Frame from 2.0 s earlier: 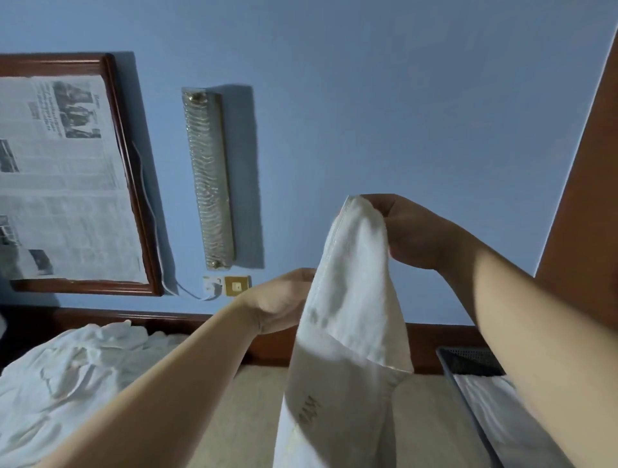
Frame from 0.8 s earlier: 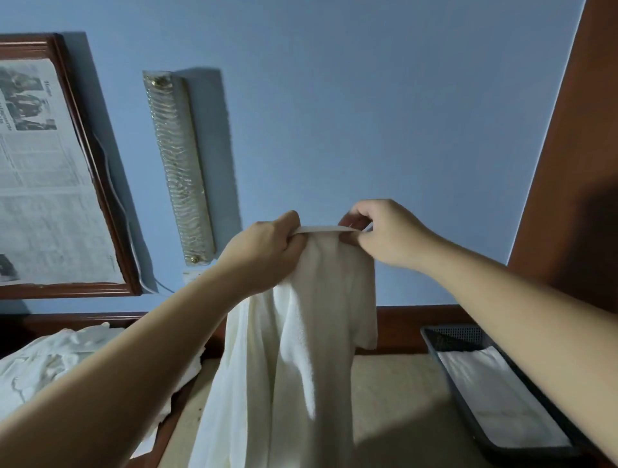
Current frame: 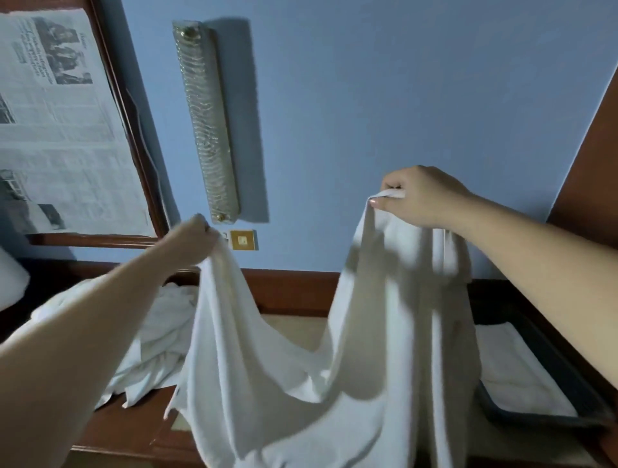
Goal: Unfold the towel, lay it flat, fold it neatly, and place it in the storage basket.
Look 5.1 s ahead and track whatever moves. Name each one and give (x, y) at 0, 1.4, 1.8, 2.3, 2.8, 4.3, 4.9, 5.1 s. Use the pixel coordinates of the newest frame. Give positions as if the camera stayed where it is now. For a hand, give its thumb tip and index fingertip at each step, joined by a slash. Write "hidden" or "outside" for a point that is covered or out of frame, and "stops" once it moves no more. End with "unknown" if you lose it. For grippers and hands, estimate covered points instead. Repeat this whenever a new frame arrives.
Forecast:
white towel: (333, 396) (318, 341) (322, 337) (342, 334) (336, 328) (347, 329) (334, 321) (332, 326)
left hand: (205, 227)/(201, 234) (278, 211)/(267, 206) (281, 237)/(257, 241) (296, 228)/(294, 254) (244, 278)/(243, 272) (267, 267)/(255, 264) (311, 236)/(296, 229) (290, 275)/(284, 274)
right hand: (374, 196)/(405, 203) (425, 203)/(425, 211) (448, 195)/(435, 207) (443, 204)/(437, 210) (429, 185)/(420, 189) (444, 200)/(457, 203) (371, 210)/(388, 210) (385, 210)/(398, 211)

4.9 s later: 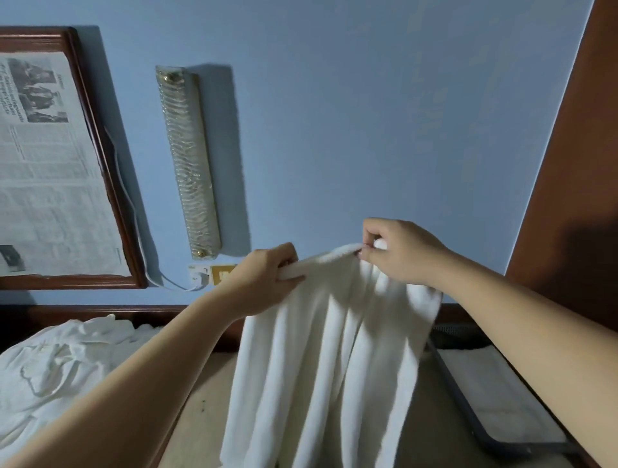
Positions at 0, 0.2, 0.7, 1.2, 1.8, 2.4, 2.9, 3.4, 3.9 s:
white towel: (328, 367) (326, 372) (331, 399) (336, 392) (325, 383) (332, 379) (334, 382) (329, 399) (336, 405)
left hand: (301, 276)/(285, 271) (279, 317)/(273, 316) (269, 338)/(264, 336) (265, 316)/(246, 304) (295, 258)/(296, 262) (316, 267)/(315, 267) (263, 296)/(265, 294) (317, 277)/(317, 278) (303, 277)/(298, 294)
right hand: (360, 250)/(375, 250) (373, 250)/(386, 251) (411, 267)/(422, 269) (418, 272)/(429, 274) (369, 303)/(368, 263) (341, 276)/(359, 284) (402, 273)/(414, 278) (319, 302)/(330, 297) (347, 309)/(338, 304)

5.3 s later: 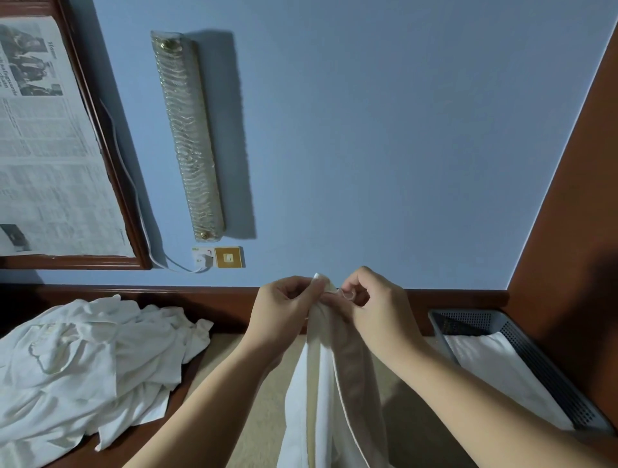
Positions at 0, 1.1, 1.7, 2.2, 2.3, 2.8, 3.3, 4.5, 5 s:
white towel: (333, 396) (338, 385) (331, 396) (325, 373) (331, 367) (355, 337) (383, 372) (362, 403) (366, 438)
left hand: (323, 276)/(330, 291) (324, 274)/(338, 276) (324, 279)/(332, 286) (331, 240)/(308, 238) (339, 222)/(316, 226) (343, 248)/(329, 257) (380, 287)/(361, 303) (322, 265)/(370, 247) (375, 304)/(382, 306)
right hand: (324, 295)/(349, 297) (335, 263)/(343, 274) (329, 267)/(335, 279) (335, 233)/(345, 243) (340, 215)/(353, 228) (372, 117)/(388, 132) (385, 117)/(396, 135) (377, 221)/(362, 229) (368, 260)/(360, 267)

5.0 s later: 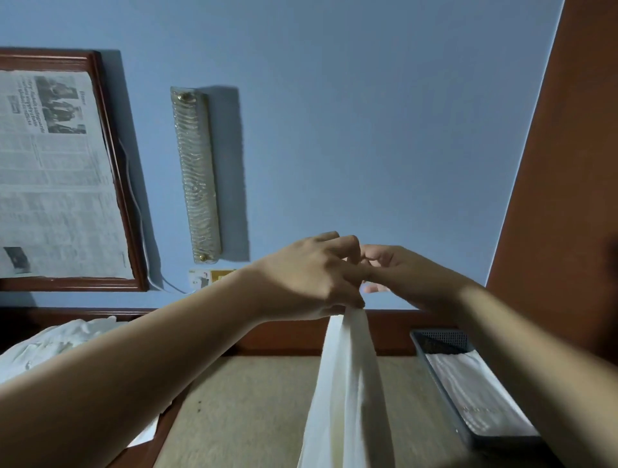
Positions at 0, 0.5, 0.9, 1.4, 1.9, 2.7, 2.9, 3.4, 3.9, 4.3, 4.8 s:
white towel: (346, 396) (315, 371) (308, 374) (307, 377) (309, 374) (310, 391) (317, 379) (320, 386) (326, 389) (355, 434) outside
left hand: (352, 296)/(357, 298) (336, 262)/(341, 265) (329, 262)/(333, 261) (325, 260)/(331, 259) (318, 256)/(329, 263) (272, 263)/(287, 263) (253, 251)/(265, 250) (217, 265)/(222, 264) (198, 291)/(225, 275) (221, 348)/(195, 325) (161, 375)/(172, 360)
right hand: (346, 263)/(341, 270) (334, 339)/(346, 316) (320, 328)/(337, 303) (324, 325)/(340, 307) (333, 341)/(339, 350) (350, 384)/(370, 403) (370, 335)/(390, 355) (389, 344)/(422, 349) (404, 329)/(432, 340) (427, 399)/(446, 393) outside

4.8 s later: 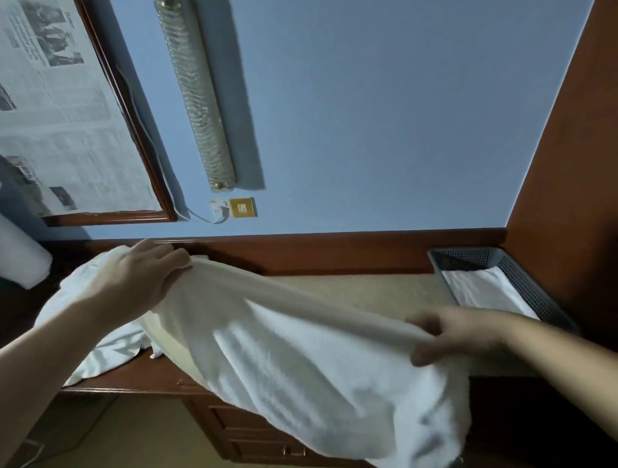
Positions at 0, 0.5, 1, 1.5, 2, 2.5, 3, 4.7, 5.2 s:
white towel: (319, 367) (299, 360) (295, 375) (300, 383) (310, 387) (313, 388) (313, 402) (319, 377) (316, 372)
left hand: (182, 276)/(190, 265) (180, 289)/(208, 269) (207, 293)/(205, 273) (222, 290)/(217, 293) (237, 308)/(228, 311) (208, 324)/(213, 315) (204, 316)/(222, 300) (212, 293)/(222, 283) unknown
right hand: (409, 359)/(405, 350) (378, 315)/(413, 314) (376, 353)/(409, 354) (395, 377)/(425, 373) (404, 334)/(427, 348) (405, 397)/(424, 392) (401, 372)/(418, 379) (422, 366)/(438, 358) (406, 370)/(441, 364)

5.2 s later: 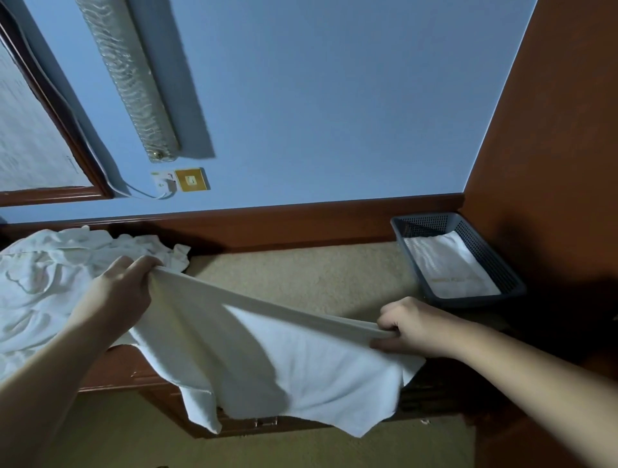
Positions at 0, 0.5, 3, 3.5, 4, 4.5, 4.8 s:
white towel: (275, 357) (277, 363) (268, 367) (262, 357) (289, 346) (300, 291) (291, 281)
right hand: (369, 345)/(404, 337) (385, 353)/(401, 346) (391, 341)/(402, 342) (394, 340)/(401, 322) (412, 268)/(402, 275) (426, 169)/(419, 169) (465, 152)/(455, 144)

